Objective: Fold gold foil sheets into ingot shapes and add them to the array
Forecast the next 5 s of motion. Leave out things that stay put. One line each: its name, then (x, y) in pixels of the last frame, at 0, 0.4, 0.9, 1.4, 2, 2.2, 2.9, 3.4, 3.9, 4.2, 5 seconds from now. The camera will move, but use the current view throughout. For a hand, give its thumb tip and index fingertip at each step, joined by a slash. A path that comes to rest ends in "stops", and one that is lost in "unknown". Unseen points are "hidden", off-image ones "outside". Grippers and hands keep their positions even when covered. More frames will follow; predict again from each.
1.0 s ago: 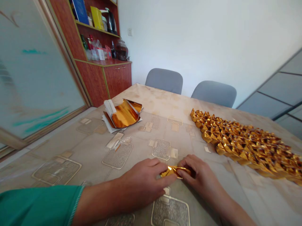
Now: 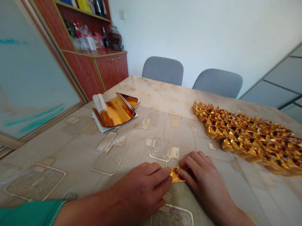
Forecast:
folded gold foil piece: (176, 175) (174, 173) (171, 174) (173, 174) (178, 172) (185, 174) (188, 175) (185, 167) (178, 162) (180, 159) (183, 173)
left hand: (168, 198)/(174, 185) (165, 200)/(174, 187) (161, 209)/(175, 189) (171, 173)/(168, 166) (178, 174)/(173, 178) (179, 174)/(175, 180) (188, 174)/(183, 175) (186, 169)/(182, 165) (182, 161)/(176, 159) (182, 162)/(175, 160) (180, 164)/(176, 164)
right hand: (178, 169)/(182, 171) (177, 168)/(179, 172) (175, 173)/(178, 172) (183, 168)/(180, 172) (181, 172)/(183, 179) (194, 168)/(195, 173) (199, 168)/(198, 177) (187, 177)/(195, 185) (187, 177)/(191, 187) (180, 182)/(184, 189) (188, 191)/(176, 186)

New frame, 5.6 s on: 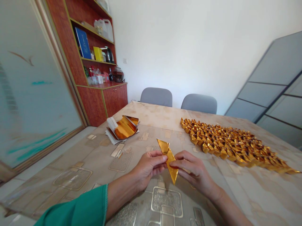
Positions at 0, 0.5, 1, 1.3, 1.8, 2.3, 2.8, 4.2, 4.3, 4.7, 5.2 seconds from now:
folded gold foil piece: (169, 160) (169, 160) (169, 155) stops
left hand: (169, 158)/(166, 156) (171, 159)/(166, 158) (172, 160)/(168, 159) (172, 160)/(168, 160) (172, 157)/(171, 156) (173, 159)/(171, 161) (173, 159)/(170, 160) (170, 158)/(170, 155) (170, 158)/(170, 156) (171, 158)/(168, 158) (168, 153)/(164, 154)
right hand: (174, 170)/(168, 166) (176, 172)/(171, 169) (175, 168)/(175, 169) (174, 163)/(177, 168) (175, 159)/(180, 164) (172, 160)/(177, 165) (172, 160)/(175, 164) (170, 163)/(176, 170) (169, 163)/(176, 170) (173, 158)/(177, 170) (172, 159)/(175, 168)

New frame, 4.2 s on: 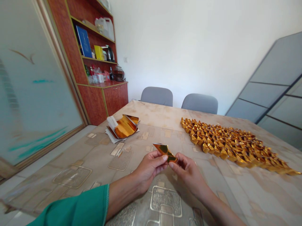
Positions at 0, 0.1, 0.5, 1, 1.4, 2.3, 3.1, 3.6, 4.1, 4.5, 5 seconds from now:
folded gold foil piece: (167, 154) (166, 154) (167, 154) (168, 153) (171, 153) (172, 170) (170, 165) (169, 162) (169, 157) stops
left hand: (170, 157)/(169, 155) (170, 157)/(169, 156) (170, 157)/(168, 157) (167, 153)/(164, 153) (168, 157)/(173, 155) (173, 166)/(174, 168) (168, 161)/(167, 157) (169, 161)/(162, 158) (173, 162)/(164, 160) (172, 159)/(166, 160) (173, 160)/(165, 161)
right hand: (169, 162)/(175, 169) (169, 162)/(176, 169) (173, 158)/(177, 169) (171, 159)/(175, 167) (175, 157)/(178, 167) (176, 159)/(179, 160) (173, 172)/(166, 172) (174, 173)/(168, 172) (172, 163)/(174, 167) (174, 159)/(177, 165) (172, 161)/(174, 165)

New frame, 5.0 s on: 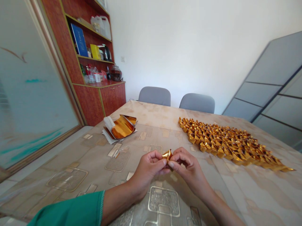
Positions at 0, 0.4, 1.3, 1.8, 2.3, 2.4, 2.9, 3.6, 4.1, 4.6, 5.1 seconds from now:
left hand: (170, 160)/(163, 161) (170, 160)/(162, 159) (170, 159)/(162, 161) (167, 158)/(161, 159) (170, 159)/(167, 156) (169, 157)/(168, 157) (170, 158)/(165, 160) (168, 156)/(167, 158) (170, 158)/(170, 158) (168, 156)/(164, 155) (168, 163)/(166, 162)
right hand: (170, 161)/(171, 165) (171, 159)/(175, 157) (172, 159)/(176, 165) (172, 160)/(173, 159) (173, 159)/(175, 165) (173, 159)/(175, 165) (171, 160)/(175, 168) (172, 158)/(174, 166) (171, 159)/(174, 164) (170, 162)/(173, 161) (172, 163)/(176, 167)

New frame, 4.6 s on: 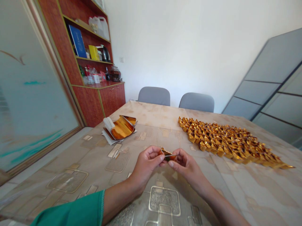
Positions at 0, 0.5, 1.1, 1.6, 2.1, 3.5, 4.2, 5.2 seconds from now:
folded gold foil piece: (168, 155) (171, 161) (168, 155) (168, 154) (167, 153) (170, 160) stops
left hand: (167, 156)/(164, 154) (168, 162)/(166, 161) (169, 157)/(164, 153) (168, 156)/(165, 153) (168, 157)/(164, 154) (167, 156)/(162, 154) (170, 159)/(164, 158) (173, 162)/(166, 161)
right hand: (170, 161)/(173, 161) (171, 163)/(176, 166) (173, 158)/(173, 158) (172, 161)/(173, 160) (173, 159)/(174, 158) (180, 158)/(174, 160) (171, 165)/(173, 166) (173, 161)/(178, 167)

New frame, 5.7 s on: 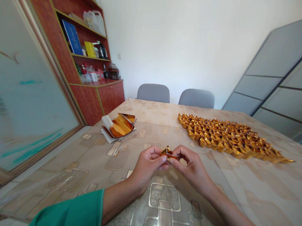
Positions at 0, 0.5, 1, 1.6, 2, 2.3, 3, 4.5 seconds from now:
right hand: (169, 158)/(173, 162) (169, 159)/(174, 153) (171, 157)/(174, 162) (170, 157)/(176, 162) (169, 159)/(173, 163) (170, 156)/(173, 163) (167, 154)/(169, 159) (170, 151)/(171, 161)

